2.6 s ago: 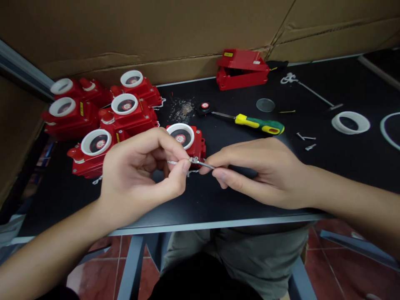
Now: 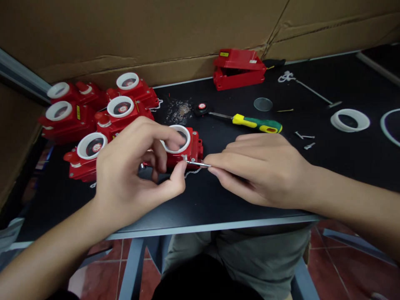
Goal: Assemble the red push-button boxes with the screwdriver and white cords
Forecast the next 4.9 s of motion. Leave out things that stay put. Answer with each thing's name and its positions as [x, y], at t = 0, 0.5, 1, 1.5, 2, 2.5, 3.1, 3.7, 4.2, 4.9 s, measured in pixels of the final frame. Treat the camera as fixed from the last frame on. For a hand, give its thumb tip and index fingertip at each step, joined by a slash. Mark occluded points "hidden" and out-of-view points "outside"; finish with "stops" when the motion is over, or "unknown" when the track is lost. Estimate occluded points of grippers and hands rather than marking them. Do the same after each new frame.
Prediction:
small metal T-shaped hammer: [202, 165] [203, 162] [203, 161] [203, 163] [201, 165] [205, 175] [207, 179] [201, 180] [202, 182] [211, 173]
white cord: [191, 172] [187, 174] [187, 174] [196, 170] [195, 171] [197, 169] [200, 167] [200, 168] [191, 179] [193, 184]
left hand: [186, 163]/[186, 151] [182, 159]/[189, 163] [185, 162]/[190, 164] [193, 164]/[189, 165] [179, 169]/[184, 173] unknown
right hand: [212, 170]/[203, 167] [212, 166]/[201, 166] [213, 167]/[204, 167] [212, 168]/[203, 166] [212, 172]/[210, 177] [214, 183]/[213, 198] [216, 186]/[210, 203] [215, 186]/[212, 205] [212, 189]/[215, 208] [203, 178]/[205, 172]

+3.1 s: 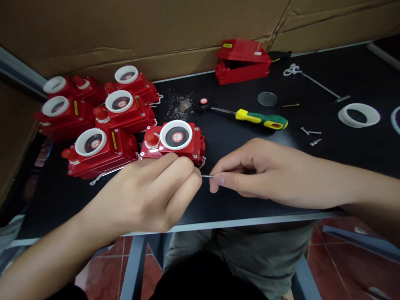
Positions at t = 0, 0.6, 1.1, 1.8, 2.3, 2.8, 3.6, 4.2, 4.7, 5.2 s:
small metal T-shaped hammer: [209, 176] [203, 177] [203, 179] [213, 170] [240, 159] stops
white cord: [202, 163] [203, 164] [192, 176] [195, 181] [206, 160] [206, 156] [211, 158] [198, 158] [211, 165] [210, 179]
left hand: [190, 178]/[183, 189] [181, 169]/[183, 185] [179, 172]/[180, 185] [205, 179]/[185, 189] [207, 172]/[206, 164] [205, 169]/[212, 173] [209, 180]/[212, 181] [201, 166]/[221, 161] [206, 177]/[226, 167] [211, 189]/[199, 175]
right hand: [219, 184]/[212, 201] [217, 183]/[214, 202] [215, 186]/[217, 206] [205, 175]/[207, 169] [205, 165]/[217, 165] [206, 158]/[217, 152] [213, 141]/[225, 149] [202, 180]/[206, 186] [210, 170]/[213, 164] [213, 177]/[210, 178]

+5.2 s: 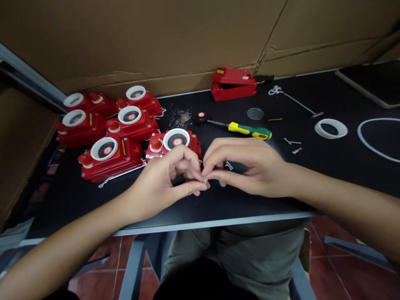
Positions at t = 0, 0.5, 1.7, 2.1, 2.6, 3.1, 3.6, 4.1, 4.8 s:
white cord: [206, 179] [207, 164] [202, 170] [203, 169] [202, 168] [201, 169] [202, 168] [200, 169] [202, 172]
left hand: [207, 188]/[197, 175] [203, 179]/[208, 183] [204, 176]/[202, 181] [205, 175]/[203, 179] [206, 173]/[201, 179] [205, 175]/[198, 183] [203, 175]/[198, 178] [200, 174]/[200, 171] [203, 174]/[199, 180]
right hand: [208, 177]/[206, 178] [208, 149]/[213, 154] [208, 168]/[206, 173] [203, 172]/[208, 170] [206, 174]/[204, 173] [203, 176]/[208, 178] [200, 181]/[205, 175] [197, 180]/[205, 178] [207, 176]/[207, 176]

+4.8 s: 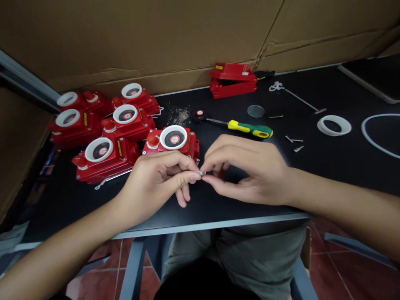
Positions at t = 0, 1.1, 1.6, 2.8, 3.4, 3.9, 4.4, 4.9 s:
red push-button box with white ring: [172, 142] [172, 142] [172, 142] [175, 144] [183, 129] [181, 115] [177, 91] [177, 94]
small metal T-shaped hammer: [230, 163] [230, 163] [230, 163] [213, 169] [208, 154] [205, 143] [174, 118] [169, 122]
white cord: [201, 172] [202, 173] [200, 169] [205, 175] [205, 175] [193, 143] [176, 84] [193, 99]
left hand: [201, 176]/[197, 181] [200, 184]/[195, 185] [198, 179]/[193, 183] [165, 155]/[175, 123] [174, 140]/[176, 112] [168, 124]/[175, 103] [160, 93]/[168, 83] [176, 138]/[176, 137]
right hand: [206, 177]/[206, 177] [208, 183]/[197, 173] [213, 163]/[208, 167] [216, 180]/[208, 174] [223, 171]/[227, 169] [207, 150]/[213, 157] [185, 131]/[172, 114] [279, 65]/[263, 71]

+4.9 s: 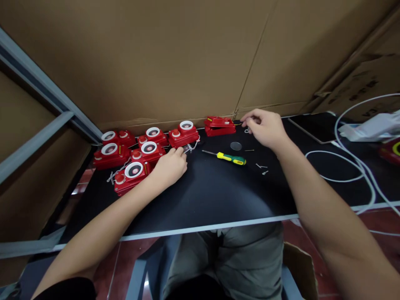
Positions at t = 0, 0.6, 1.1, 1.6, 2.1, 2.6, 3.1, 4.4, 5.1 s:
red box base: [221, 130] [221, 130] [221, 130] [221, 130] [217, 135] [219, 130] [204, 177] [204, 166] [200, 162]
red box lid with round hole: [220, 122] [220, 122] [220, 122] [220, 122] [220, 126] [224, 119] [204, 167] [208, 188] [209, 186]
white plastic ring: [288, 157] [288, 157] [288, 157] hidden hidden hidden hidden [287, 157] [211, 146]
left hand: [183, 163]/[183, 162] [197, 160]/[197, 150] [197, 147]/[199, 143] [196, 158]/[194, 156] [199, 159]/[197, 155] [197, 157]/[196, 156] [199, 186]/[199, 157] [178, 167]/[191, 167] [201, 198]/[197, 178]
right hand: [246, 122]/[238, 124] [235, 135]/[226, 134] [230, 139]/[223, 129] [225, 137]/[227, 110] [220, 139]/[220, 123] [221, 134]/[226, 117] [206, 185]/[203, 165] [278, 158]/[282, 152] [210, 155]/[207, 143]

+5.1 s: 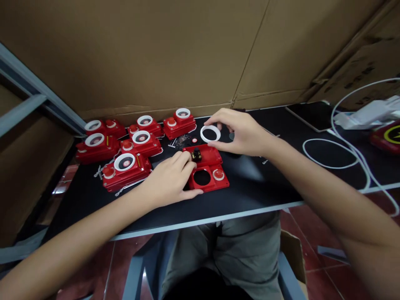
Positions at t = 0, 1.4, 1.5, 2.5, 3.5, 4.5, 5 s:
white plastic ring: [211, 133] [200, 174] [200, 174] [200, 177] stops
left hand: [199, 190]/[195, 170] [195, 184]/[192, 169] [195, 183]/[192, 170] [196, 190]/[194, 171] stops
right hand: [209, 144]/[206, 131] [203, 185]/[196, 168] [203, 185]/[197, 168] [205, 186]/[200, 175] [202, 189]/[199, 175] stops

